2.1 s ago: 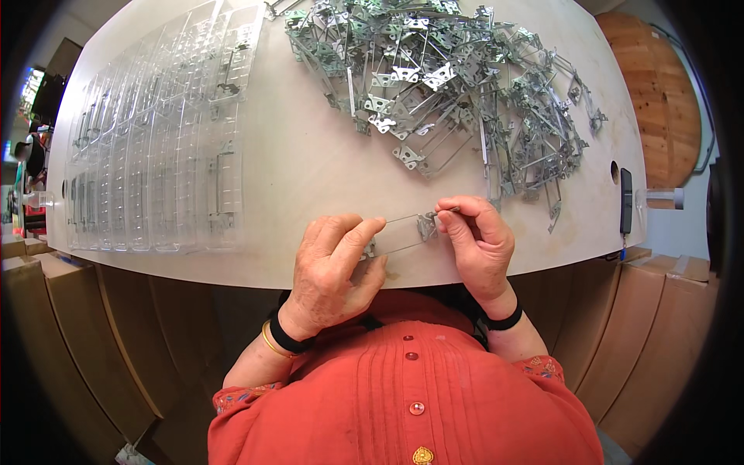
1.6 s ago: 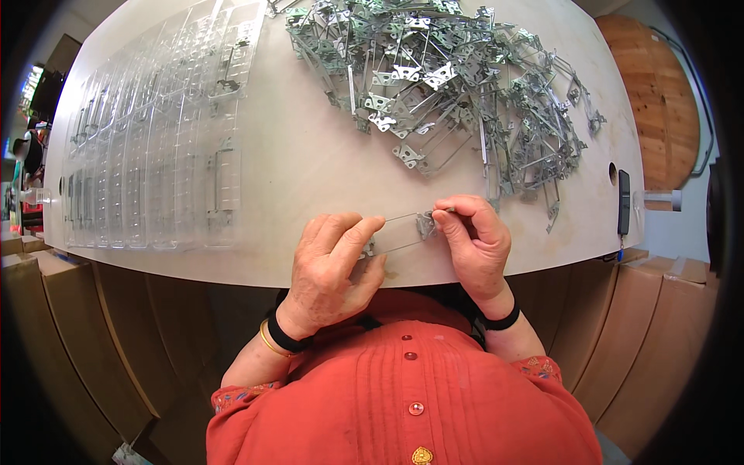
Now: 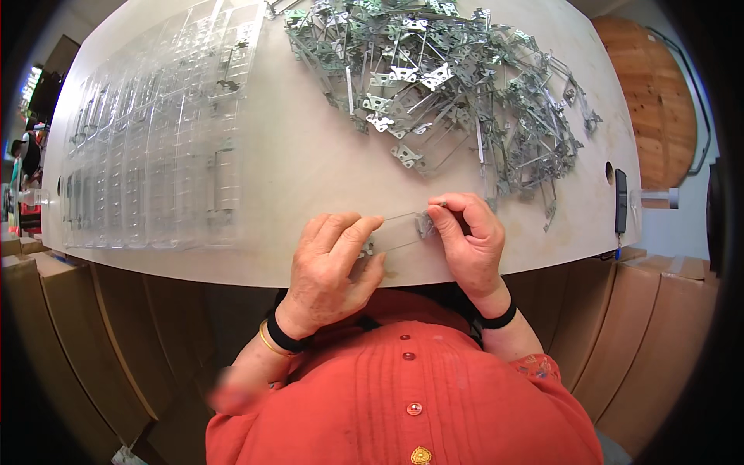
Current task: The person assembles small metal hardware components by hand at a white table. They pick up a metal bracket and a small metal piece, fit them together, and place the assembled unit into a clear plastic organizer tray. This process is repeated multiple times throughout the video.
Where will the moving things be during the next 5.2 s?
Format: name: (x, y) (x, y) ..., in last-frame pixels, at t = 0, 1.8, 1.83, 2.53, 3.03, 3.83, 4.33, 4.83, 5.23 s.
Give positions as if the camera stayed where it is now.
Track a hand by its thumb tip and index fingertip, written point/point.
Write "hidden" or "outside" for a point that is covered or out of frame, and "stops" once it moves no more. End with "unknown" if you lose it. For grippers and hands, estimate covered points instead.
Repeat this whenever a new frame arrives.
small metal pin: (437, 206) (441, 213) (441, 213) (438, 215) (430, 218) (434, 216) (441, 218) (430, 221) (420, 234)
left hand: (371, 254)/(378, 219) (363, 245)/(368, 212) (362, 245)/(367, 213) (363, 245)/(370, 211) (363, 245)/(370, 211) (364, 246)/(369, 212) (363, 245)/(370, 212) (368, 245)/(382, 208) (361, 223)/(361, 184)
right hand: (433, 209)/(436, 203) (442, 214)/(442, 205) (442, 215)/(441, 206) (434, 217)/(437, 212) (429, 221)/(433, 215) (429, 218)/(433, 214) (442, 217)/(450, 215) (424, 228)/(434, 222) (416, 239)/(428, 234)

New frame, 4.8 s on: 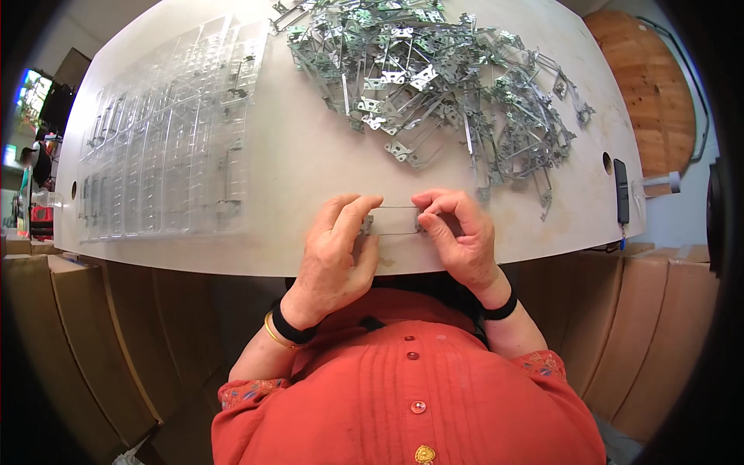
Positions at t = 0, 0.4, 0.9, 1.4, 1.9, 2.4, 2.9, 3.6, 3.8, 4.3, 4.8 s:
small metal pin: (425, 213) (416, 225) (417, 227) (422, 208) (430, 209) (437, 210) (429, 213) stops
left hand: (367, 237)/(377, 200) (360, 217)/(358, 179) (382, 217)/(372, 177) (391, 228)/(385, 187) (381, 236)/(387, 202) (383, 239)/(388, 201) (389, 239)/(393, 203) stops
right hand: (420, 220)/(429, 213) (413, 230)/(423, 225) (410, 235)/(419, 227) (424, 211)/(429, 206) (432, 214)/(432, 204) (439, 213)/(441, 204) (431, 215)/(434, 207) stops

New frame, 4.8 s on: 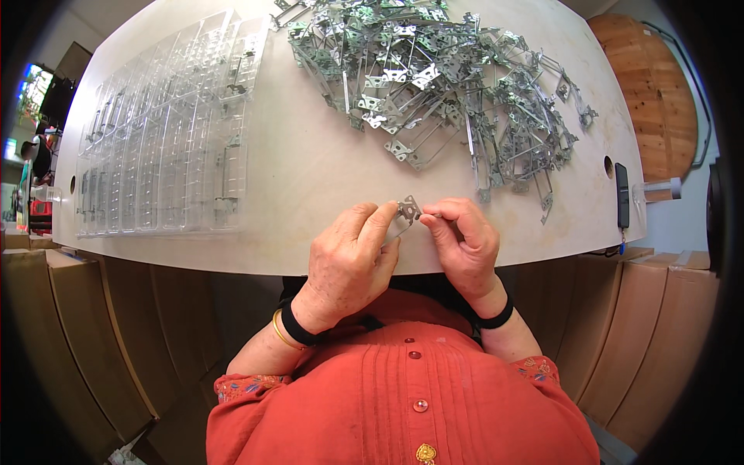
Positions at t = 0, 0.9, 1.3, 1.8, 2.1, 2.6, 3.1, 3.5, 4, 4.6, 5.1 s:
metal bracket with two rails: (389, 227) (392, 227) (391, 227) (391, 228) (390, 228) (395, 235) (406, 241) (415, 231) stops
left hand: (389, 240)/(394, 205) (386, 240)/(395, 205) (386, 240)/(394, 205) (385, 238)/(394, 205) (386, 241)/(392, 207) (390, 249)/(396, 216) (400, 254)/(409, 221) (402, 249)/(409, 218) (407, 244)/(414, 217) stops

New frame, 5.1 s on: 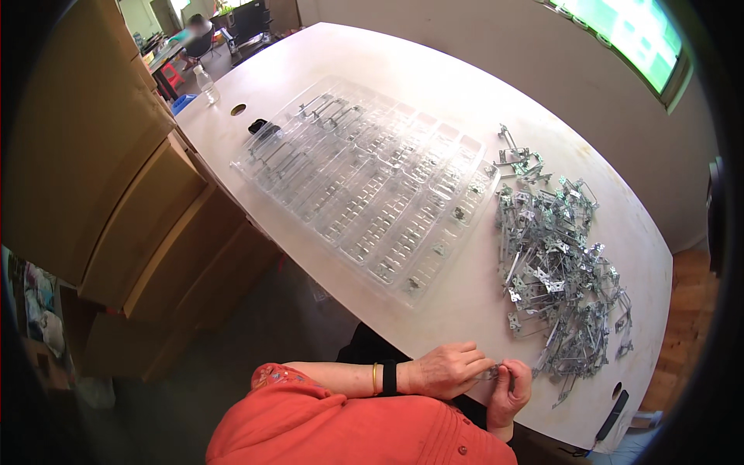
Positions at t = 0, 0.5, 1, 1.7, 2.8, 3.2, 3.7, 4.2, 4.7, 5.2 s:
metal bracket with two rails: (485, 373) (486, 372) (485, 373) (489, 373) (481, 335) (479, 343) (474, 343) (456, 355) (467, 332) (460, 324)
left hand: (473, 377)/(492, 361) (475, 374)/(493, 360) (473, 375)/(492, 361) (474, 375)/(494, 359) (462, 343)/(488, 332) (458, 353)/(480, 345) (453, 344)/(459, 336) (442, 338)/(468, 329) (456, 341)/(466, 331) (456, 349)/(452, 344)

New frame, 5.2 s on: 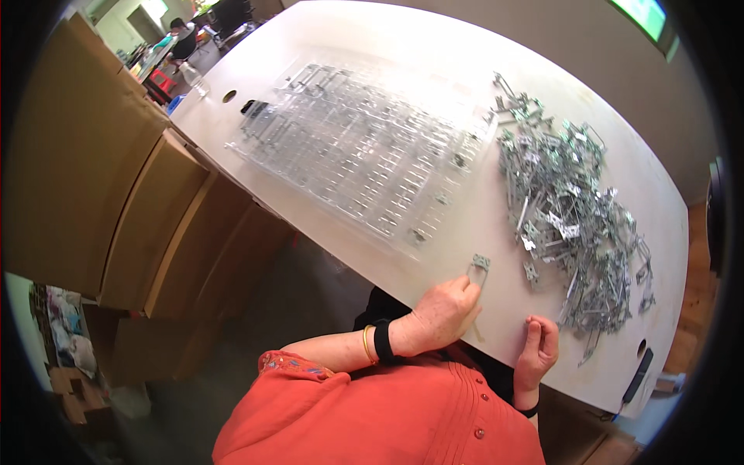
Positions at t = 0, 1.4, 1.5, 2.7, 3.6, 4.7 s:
metal bracket with two rails: (475, 279) (289, 148) (291, 147) (309, 144) stops
left hand: (474, 306)/(469, 301) (292, 163)/(291, 138) (293, 162)/(293, 137) (299, 155)/(306, 149) (272, 170)/(274, 147) (428, 259)/(458, 250)
right hand: (533, 325)/(531, 321) (546, 301)/(542, 301) (546, 302)/(542, 302) (546, 301)/(541, 301) (545, 301)/(540, 302) (522, 319)/(525, 313)

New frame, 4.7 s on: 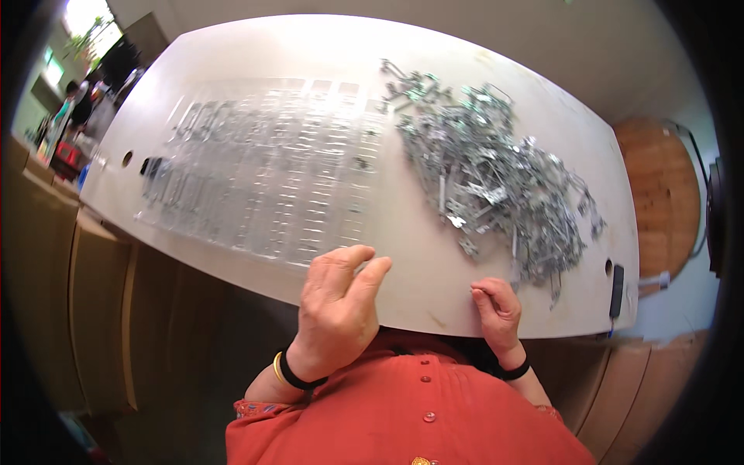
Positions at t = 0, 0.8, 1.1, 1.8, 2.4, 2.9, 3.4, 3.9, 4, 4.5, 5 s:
small metal pin: (473, 289) (480, 304) (476, 310) (473, 311) (472, 309) (474, 310) (485, 301) (483, 292) (482, 292) (482, 286) (474, 284)
metal bracket with two rails: hidden hidden hidden hidden (502, 188) (507, 200) (451, 285) (434, 281) (434, 279) (437, 289) (441, 291)
left hand: (356, 278)/(383, 261) (482, 265)/(488, 244) (503, 270)/(513, 253) (498, 206)/(503, 179) (505, 200)/(503, 176) (510, 211)/(510, 185) (433, 300)/(434, 274) (428, 285)/(420, 278) (428, 287)/(418, 272) (423, 303)/(423, 277) (426, 305)/(428, 277)
right hand: (475, 292)/(476, 286) (479, 308)/(483, 301) (474, 315)/(478, 309) (473, 316)/(475, 310) (471, 315)/(474, 309) (472, 314)/(476, 308) (483, 306)/(487, 297) (485, 295)/(485, 287) (483, 294)/(482, 286) (485, 287)/(483, 279) (477, 287)/(478, 279)

